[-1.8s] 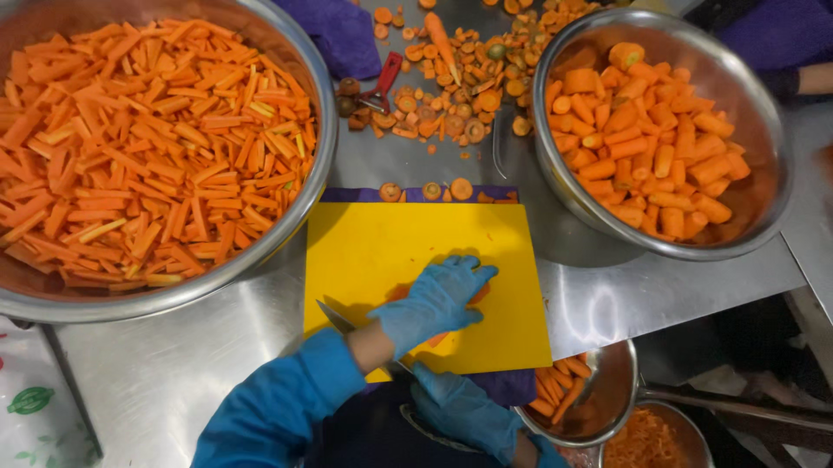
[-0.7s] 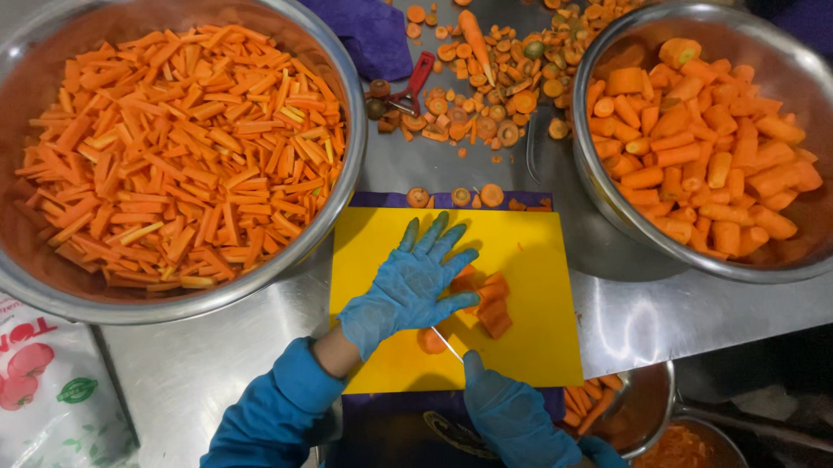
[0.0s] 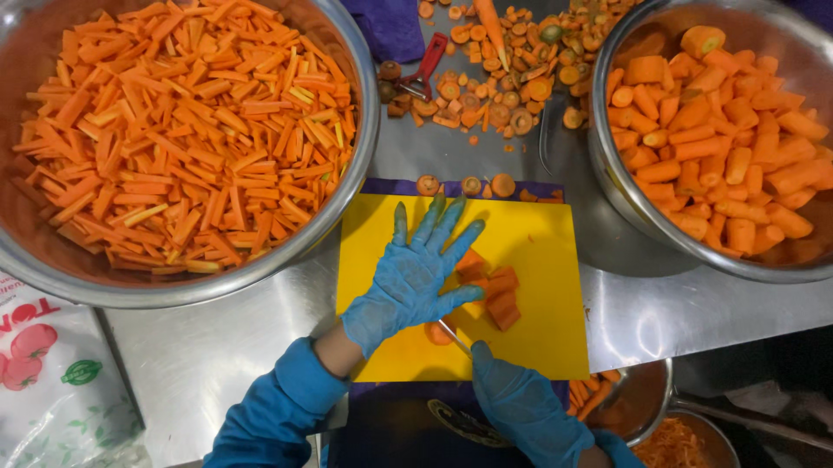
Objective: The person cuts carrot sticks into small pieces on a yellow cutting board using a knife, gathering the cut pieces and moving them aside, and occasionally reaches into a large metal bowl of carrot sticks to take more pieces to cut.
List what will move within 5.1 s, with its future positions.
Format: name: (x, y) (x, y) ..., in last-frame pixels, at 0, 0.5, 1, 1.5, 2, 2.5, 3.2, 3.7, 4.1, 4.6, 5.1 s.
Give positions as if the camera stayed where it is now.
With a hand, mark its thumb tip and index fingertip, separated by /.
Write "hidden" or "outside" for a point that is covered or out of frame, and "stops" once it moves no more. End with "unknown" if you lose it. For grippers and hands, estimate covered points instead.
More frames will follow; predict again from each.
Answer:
kitchen knife: (454, 337) (449, 325) (450, 342) (438, 341) (452, 302) (437, 329) (431, 328) (429, 336) (417, 355) (422, 296) (419, 331)
flat carrot slice: hidden hidden hidden hidden hidden hidden hidden hidden (473, 311) (415, 335) (418, 338)
left hand: (478, 294)/(477, 220) (475, 285)/(465, 213) (465, 299)/(451, 226) (451, 295)/(435, 229) (443, 338)/(443, 311) (438, 280)/(444, 242) (431, 286)/(422, 230) (432, 292)/(420, 228) (467, 324)/(481, 309) (410, 335)/(388, 304) (438, 290)/(438, 237)
right hand: (485, 364)/(485, 354) (480, 352)/(479, 344) (484, 360)/(483, 348) (473, 355)/(477, 354) (477, 349)/(478, 335) (481, 355)/(474, 341) (463, 349)/(461, 339) (458, 357)/(464, 356) (446, 378)/(446, 366) (452, 345)/(454, 317) (456, 349)/(459, 351)

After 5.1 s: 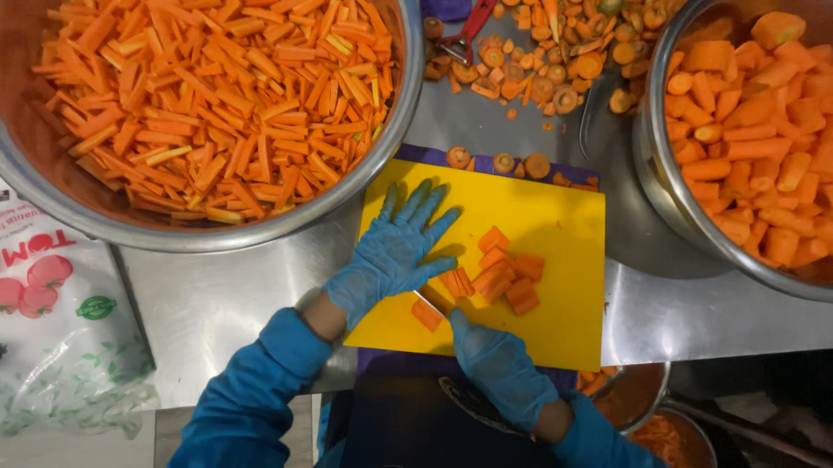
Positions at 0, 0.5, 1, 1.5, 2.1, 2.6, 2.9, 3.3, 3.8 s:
kitchen knife: (431, 304) (431, 309) (444, 320) (450, 305) (441, 267) (459, 267) (466, 276) (461, 303) (452, 304)
left hand: (456, 266)/(461, 212) (451, 272)/(456, 205) (486, 263)/(488, 187) (473, 285)/(490, 271) (419, 282)/(422, 264) (423, 283)/(416, 256) (449, 316)/(458, 284) (484, 267)/(493, 221) (476, 276)/(490, 218)
right hand: (466, 327)/(468, 329) (458, 337)/(459, 328) (465, 345)/(468, 341) (465, 337)/(470, 327) (467, 311)/(470, 286) (487, 316)/(491, 294) (495, 328)/(500, 303) (496, 329)/(494, 314) (481, 332)/(480, 321)

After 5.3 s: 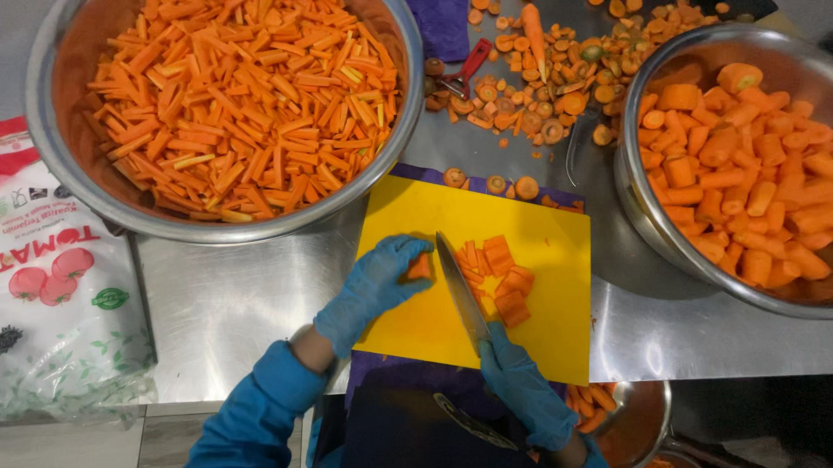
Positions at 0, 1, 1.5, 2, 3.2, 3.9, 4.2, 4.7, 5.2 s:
kitchen knife: (465, 300) (439, 325) (437, 328) (435, 344) (438, 344) (439, 325) (455, 308) (428, 320) (453, 306)
flat carrot slice: (418, 266) (435, 329) (435, 329) (435, 329) (435, 329) hidden hidden hidden hidden
flat carrot slice: (498, 255) (498, 255) (498, 255) (498, 255) (498, 255) (498, 255) (498, 255) (495, 253) (475, 252)
left hand: (427, 285)/(429, 249) (443, 292)/(444, 244) (443, 295)/(438, 236) (430, 313)/(421, 248) (411, 309)/(407, 280) (444, 337)/(436, 259) (422, 334)/(395, 241) (488, 273)/(513, 233) (478, 271)/(484, 247)
right hand: (483, 343)/(485, 336) (471, 352)/(465, 340) (469, 343)/(469, 339) (468, 367)/(468, 362) (469, 369)/(471, 367) (461, 354)/(461, 343) (477, 353)/(479, 344) (449, 356)/(452, 336) (464, 335)/(470, 317)

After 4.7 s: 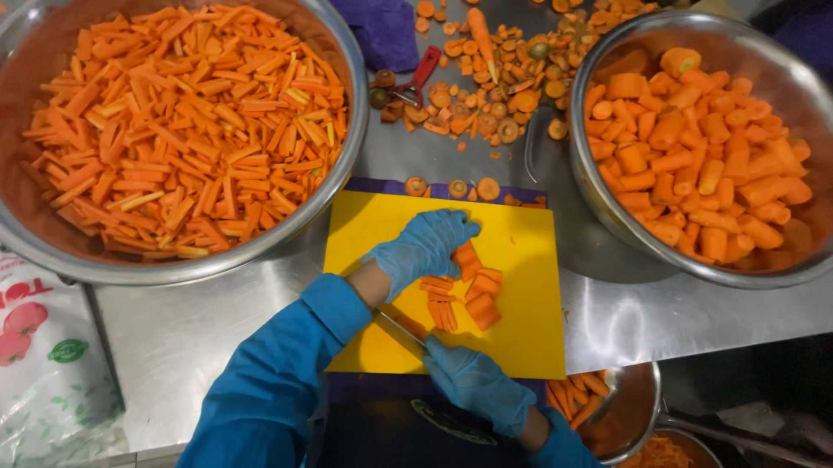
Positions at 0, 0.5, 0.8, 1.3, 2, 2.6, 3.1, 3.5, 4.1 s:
kitchen knife: (405, 330) (429, 313) (433, 278) (414, 316) (413, 339) (416, 352) (450, 294) (436, 304) (429, 329)
flat carrot slice: (465, 256) (441, 259) (412, 325) (413, 341) (413, 341) (413, 341) hidden hidden hidden
left hand: (461, 276)/(482, 234) (447, 277)/(450, 253) (410, 333)/(415, 310) (387, 314)/(385, 289) (411, 274)/(424, 255) (383, 279)/(381, 237) (423, 338)/(413, 302) (414, 346)/(425, 310) (433, 291)/(434, 242)
right hand: (430, 364)/(430, 344) (443, 341)/(447, 323) (451, 322)/(457, 298) (455, 355)/(459, 350) (452, 363)/(453, 363) (447, 376)/(452, 374) (475, 340)/(482, 318) (466, 356)/(467, 333) (462, 348)/(466, 346)

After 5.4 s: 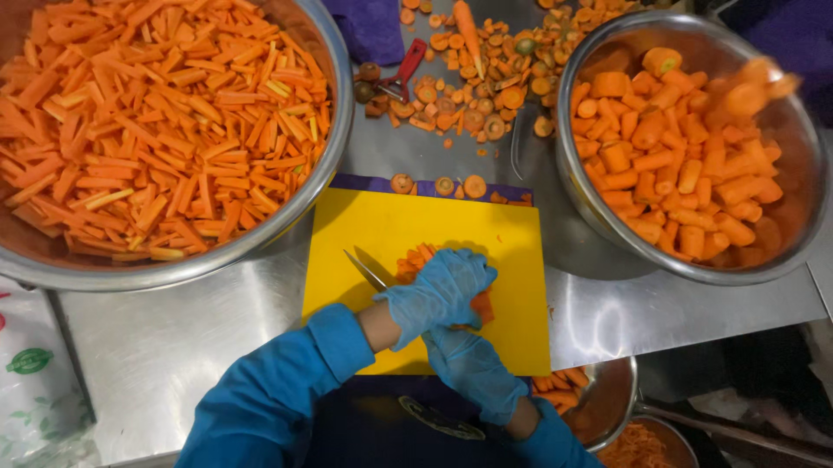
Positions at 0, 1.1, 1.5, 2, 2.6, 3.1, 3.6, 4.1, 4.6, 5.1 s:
kitchen knife: (385, 289) (414, 295) (411, 295) (434, 292) (416, 306) (415, 311) (411, 308) (406, 305) (413, 297) (413, 319)
flat carrot slice: (482, 307) (396, 321) (395, 319) (412, 315) (407, 318) (407, 318) (407, 318) (407, 318) hidden hidden
flat carrot slice: hidden hidden hidden hidden (336, 314) (336, 314) (336, 314) (336, 314) (345, 307) (385, 341)
left hand: (470, 315)/(484, 280) (407, 343)/(385, 319) (364, 312)/(350, 268) (404, 328)/(398, 291) (431, 264)/(439, 216) (427, 268)/(438, 217) (427, 269)/(434, 217) (425, 265)/(430, 211) (369, 320)/(342, 277) (414, 290)/(407, 236)
right hand: (428, 344)/(428, 334) (443, 337)/(451, 331) (444, 334)/(450, 323) (460, 336)/(467, 313) (443, 340)/(444, 329) (439, 341)/(442, 329) (434, 337)/(437, 331) (427, 337)/(433, 333) (438, 344)/(445, 329) (440, 347)/(441, 332)

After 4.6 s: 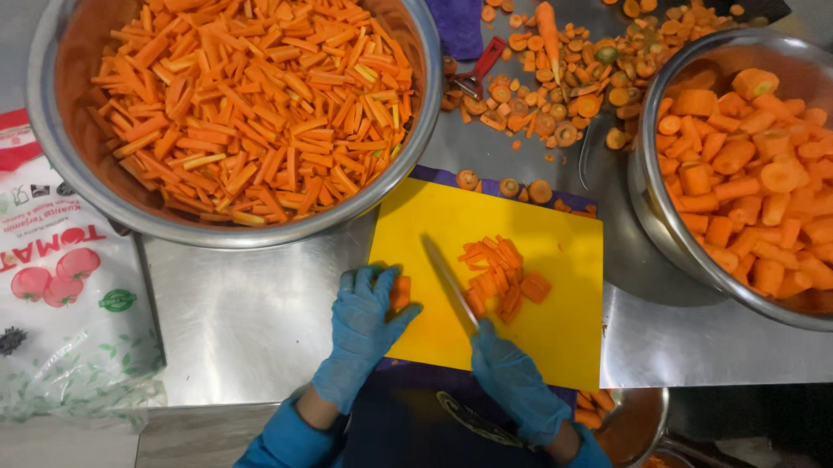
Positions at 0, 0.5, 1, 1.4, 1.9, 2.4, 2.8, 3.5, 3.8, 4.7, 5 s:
kitchen knife: (454, 294) (456, 315) (446, 314) (442, 320) (443, 325) (437, 334) (419, 353) (456, 322) (469, 284) (451, 317) (444, 324)
flat carrot slice: (398, 294) (438, 333) (438, 333) (438, 333) (438, 333) (438, 333) hidden hidden hidden hidden hidden
flat carrot slice: (535, 287) (535, 287) (535, 287) (535, 287) (535, 287) (535, 287) (535, 287) (553, 272) (471, 321) (444, 327) (444, 327)
left hand: (416, 310)/(395, 264) (469, 286)/(471, 232) (474, 272)/(475, 211) (471, 277)/(473, 217) (472, 283)/(473, 219) (462, 290)/(460, 223) (403, 306)/(396, 227) (544, 274)/(554, 267) (455, 332)/(486, 311) (483, 285)/(488, 236) (476, 292)/(478, 233)
right hand: (474, 343)/(482, 330) (479, 346)/(481, 332) (467, 337)/(475, 337) (463, 345)/(467, 333) (461, 353)/(466, 344) (455, 359)/(463, 357) (447, 385)/(456, 378) (466, 353)/(473, 333) (485, 340)/(494, 319) (471, 338)/(475, 336) (465, 344)/(470, 341)

